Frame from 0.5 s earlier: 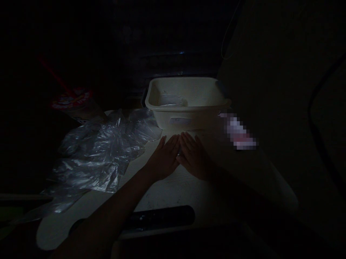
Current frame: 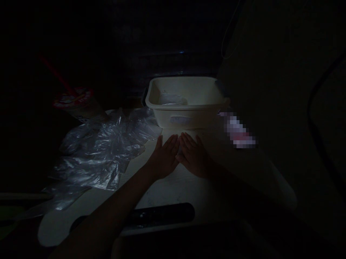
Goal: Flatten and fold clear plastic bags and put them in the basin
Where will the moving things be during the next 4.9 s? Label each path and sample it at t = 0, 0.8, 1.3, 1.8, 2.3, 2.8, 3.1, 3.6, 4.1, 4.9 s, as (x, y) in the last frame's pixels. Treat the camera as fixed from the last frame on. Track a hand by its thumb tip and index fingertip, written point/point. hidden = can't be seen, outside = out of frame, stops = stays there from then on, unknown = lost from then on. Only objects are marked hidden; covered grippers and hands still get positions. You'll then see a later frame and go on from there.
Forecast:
folded clear plastic bag: hidden hidden (180, 148) (177, 148) (180, 142) (179, 140) (183, 143) (178, 146) (178, 150) (180, 94)

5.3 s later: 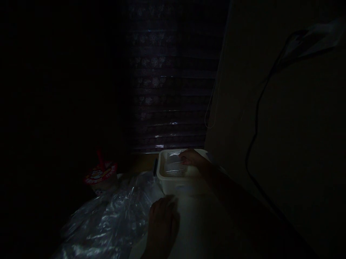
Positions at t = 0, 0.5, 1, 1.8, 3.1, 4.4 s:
folded clear plastic bag: (175, 161) (173, 166) (171, 166) (172, 168) (177, 167) (177, 167)
clear glove-shaped plastic bag: hidden hidden hidden hidden (153, 194) (187, 228)
left hand: (173, 215)/(177, 202) (174, 215)/(179, 201) (175, 216)/(178, 200) (175, 216)/(179, 200) (156, 207)/(159, 200) (169, 208)/(168, 207)
right hand: (178, 149)/(177, 150) (175, 159)/(177, 161) (171, 173)/(169, 161) (171, 169)/(166, 163) (173, 202)/(167, 198) (195, 203)/(191, 216)

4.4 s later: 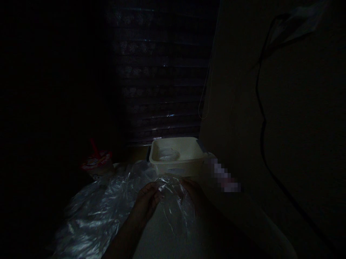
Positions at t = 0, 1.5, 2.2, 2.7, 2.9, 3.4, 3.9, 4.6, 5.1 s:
clear glove-shaped plastic bag: (175, 201) (180, 203) (180, 210) (177, 217) (175, 218) (175, 218) (175, 219) (168, 232) (165, 238)
left hand: (160, 187)/(159, 186) (170, 196)/(167, 177) (166, 202)/(162, 189) (161, 236)/(163, 215) (164, 242)/(164, 222) (163, 240)/(165, 222) (166, 242)/(167, 223) outside/(169, 244) outside
right hand: (183, 182)/(180, 193) (184, 187)/(189, 195) (195, 193)/(195, 194) (188, 209)/(186, 199) (182, 218)/(181, 205) (184, 212)/(180, 205) (184, 206)/(182, 209) (200, 243)/(187, 230) (197, 199)/(193, 192)

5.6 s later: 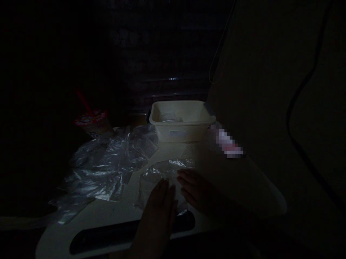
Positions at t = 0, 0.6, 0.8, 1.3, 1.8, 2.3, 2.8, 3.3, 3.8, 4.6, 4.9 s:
clear glove-shaped plastic bag: (164, 186) (168, 187) (173, 186) (171, 182) (177, 184) (176, 183) (179, 178) (180, 178) (180, 177) (176, 176) (176, 176)
left hand: (172, 202)/(174, 186) (179, 211)/(173, 184) (189, 210)/(181, 184) (159, 190)/(154, 174) (178, 202)/(177, 180) (182, 205)/(170, 176) (172, 190)/(170, 172) (174, 184)/(174, 171) (176, 185)/(175, 175) (172, 172)/(168, 159) (169, 171)/(167, 158)
right hand: (183, 193)/(175, 182) (192, 179)/(187, 171) (186, 184)/(182, 172) (188, 186)/(182, 171) (191, 177)/(187, 164) (189, 195)/(181, 191) (191, 168)/(187, 156) (193, 167)/(193, 170) (188, 174)/(183, 173) (185, 178)/(178, 169) (185, 177)/(178, 169)

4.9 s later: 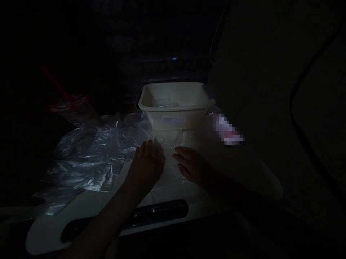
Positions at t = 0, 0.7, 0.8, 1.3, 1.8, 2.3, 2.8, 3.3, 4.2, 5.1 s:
clear glove-shaped plastic bag: (170, 165) (173, 166) (173, 166) (173, 166) (174, 165) (174, 166) (173, 165) (173, 170) (173, 170) (169, 173)
left hand: (163, 161)/(161, 147) (181, 190)/(179, 168) stops
right hand: (179, 166)/(172, 158) (183, 161)/(179, 149) (185, 158)/(181, 146) (184, 162)/(180, 147) (187, 157)/(181, 145) (188, 154)/(184, 142) (185, 159)/(182, 146) (202, 139)/(195, 135) (191, 155)/(181, 152) (190, 143)/(192, 145)

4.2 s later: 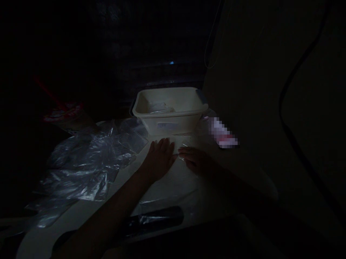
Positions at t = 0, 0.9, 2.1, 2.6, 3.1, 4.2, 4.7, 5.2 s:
left hand: (175, 157)/(173, 144) (188, 217)/(187, 188) (181, 210)/(184, 183) (180, 232)/(186, 215) unknown
right hand: (186, 160)/(177, 157) (185, 147)/(187, 150) (195, 140)/(193, 142) (180, 159)/(177, 146) (184, 152)/(180, 144) (192, 207)/(188, 201) (193, 199)/(189, 200) (193, 200)/(187, 193)

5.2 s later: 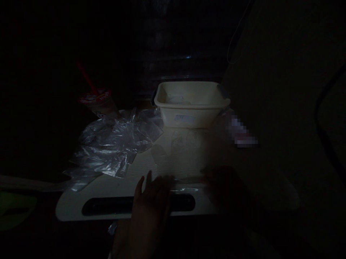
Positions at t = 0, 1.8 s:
left hand: (166, 192)/(174, 180) (148, 213)/(155, 203)
right hand: (205, 190)/(199, 184) (207, 177)/(201, 175)

